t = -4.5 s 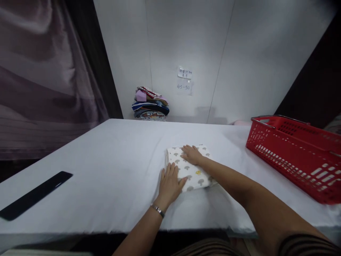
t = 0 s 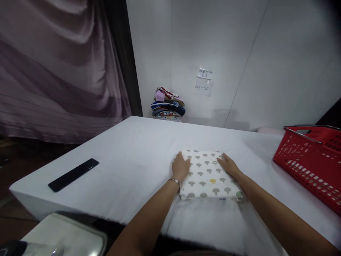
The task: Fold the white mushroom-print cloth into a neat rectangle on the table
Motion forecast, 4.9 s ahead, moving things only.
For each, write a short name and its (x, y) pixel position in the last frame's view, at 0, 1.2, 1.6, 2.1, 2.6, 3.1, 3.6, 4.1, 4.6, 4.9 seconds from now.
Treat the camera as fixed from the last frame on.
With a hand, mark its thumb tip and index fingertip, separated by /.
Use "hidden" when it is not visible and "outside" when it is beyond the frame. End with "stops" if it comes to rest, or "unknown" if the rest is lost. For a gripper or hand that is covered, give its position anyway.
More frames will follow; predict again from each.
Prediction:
white mushroom-print cloth: (206, 174) (210, 176) (205, 132) (194, 166) (194, 166) (195, 168) (194, 166) stops
left hand: (188, 159)/(181, 152) (185, 159)/(189, 151) (177, 139)/(179, 129) (170, 187)/(181, 179) (185, 186)/(188, 181) (188, 184)/(190, 182) (186, 173)/(186, 171) (176, 162)/(172, 165) stops
right hand: (217, 158)/(221, 153) (236, 158)/(229, 147) (227, 140)/(228, 131) (224, 183)/(217, 174) (219, 183)/(213, 177) (216, 184)/(211, 176) (201, 187)/(198, 172) (199, 170)/(195, 166) (196, 168)/(193, 164) (200, 165)/(197, 162)

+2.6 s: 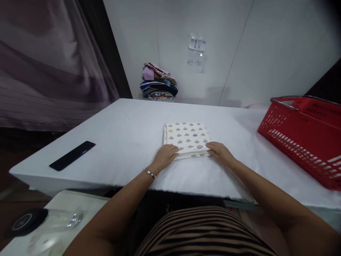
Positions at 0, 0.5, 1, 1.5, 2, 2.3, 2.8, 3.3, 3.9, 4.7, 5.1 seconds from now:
left hand: (179, 155)/(182, 151) (181, 153)/(184, 152) (180, 145)/(180, 145) (170, 137)/(167, 141) (168, 139)/(166, 141) (169, 137)/(166, 140) (171, 132)/(167, 135) (167, 131)/(166, 133) (171, 137)/(167, 141) (169, 139)/(164, 145) (168, 141)/(164, 146)
right hand: (209, 151)/(203, 147) (206, 152)/(202, 146) (193, 156)/(191, 145) (191, 142)/(188, 140) (189, 141)/(186, 138) (192, 138)/(190, 137) (191, 140)/(189, 139) (193, 139)/(190, 137) (184, 155)/(179, 149) (175, 156)/(172, 154) (173, 157)/(170, 156)

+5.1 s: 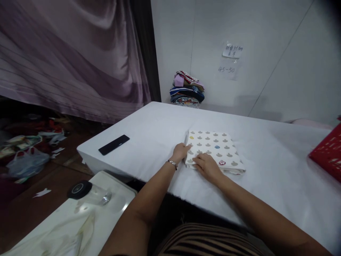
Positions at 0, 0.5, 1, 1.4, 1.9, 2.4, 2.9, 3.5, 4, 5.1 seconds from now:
white mushroom-print cloth: (212, 149) (212, 148) (212, 150) (211, 149) (212, 148) (209, 147) (211, 148) (212, 149) (210, 150) (218, 154)
left hand: (191, 146)/(186, 150) (190, 145)/(187, 150) (191, 137)/(189, 139) (188, 136)/(187, 135) (200, 140)/(199, 135) (200, 142)/(199, 138) (200, 142)/(199, 138) (200, 142)/(199, 137) (199, 143)/(198, 137) (195, 145)/(192, 142)
right hand: (195, 164)/(192, 162) (194, 164)/(191, 163) (191, 163)/(189, 163) (190, 162)/(188, 161) (190, 163)/(186, 160) (225, 159)/(223, 151) (236, 152)/(235, 149) (227, 145)/(233, 140) (222, 133)/(228, 131) (240, 146)/(241, 147)

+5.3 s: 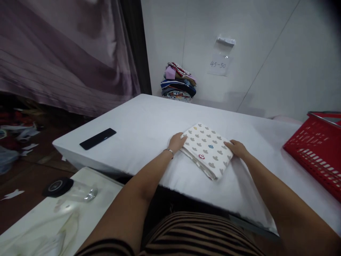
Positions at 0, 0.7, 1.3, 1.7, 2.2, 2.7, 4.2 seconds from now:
left hand: (186, 136)/(184, 134) (185, 155)/(186, 157) (186, 155)/(188, 157) (192, 153)/(191, 158) (194, 153)/(194, 155) (194, 154)/(193, 155) (193, 147)/(191, 154)
right hand: (225, 143)/(226, 145) (195, 162)/(194, 157) (197, 153)/(197, 155) (197, 154)/(196, 151) (197, 152)/(194, 152) (197, 154)/(194, 154) (211, 132)/(213, 135)

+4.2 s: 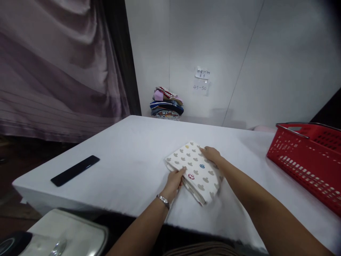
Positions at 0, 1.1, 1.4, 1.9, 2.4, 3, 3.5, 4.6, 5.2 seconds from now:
white mushroom-print cloth: (195, 170) (194, 173) (195, 173) (195, 172) (196, 169) (197, 160) (198, 158) (203, 164) (204, 161)
left hand: (185, 168)/(184, 175) (184, 167)/(180, 177) (189, 158)/(185, 152) (188, 161)/(181, 153) (188, 161)/(181, 153) (177, 155)/(174, 158) (182, 158)/(182, 153) (195, 183)/(194, 177) (175, 156)/(178, 151)
right hand: (201, 148)/(204, 151) (194, 143)/(197, 147) (194, 143)/(197, 147) (196, 145)/(197, 143) (210, 157)/(211, 152) (218, 152)/(220, 145) (218, 165)/(215, 160) (226, 155)/(224, 149) (198, 175)/(195, 168)

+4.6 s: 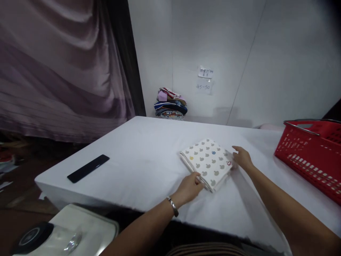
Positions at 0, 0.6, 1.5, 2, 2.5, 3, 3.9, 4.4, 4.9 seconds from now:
left hand: (201, 180)/(199, 174) (180, 154)/(183, 150) (185, 155)/(190, 155) (183, 157)/(188, 157) (181, 156)/(184, 157) (183, 155)/(184, 150) (190, 160)/(185, 158) (191, 162)/(187, 158) (190, 163)/(187, 158)
right hand: (231, 153)/(229, 147) (204, 173)/(201, 166) (201, 175)/(195, 167) (204, 180)/(192, 167) (205, 186)/(196, 177) (219, 176)/(224, 164) (199, 153)/(202, 146) (192, 148)/(194, 142) (200, 145)/(201, 141)

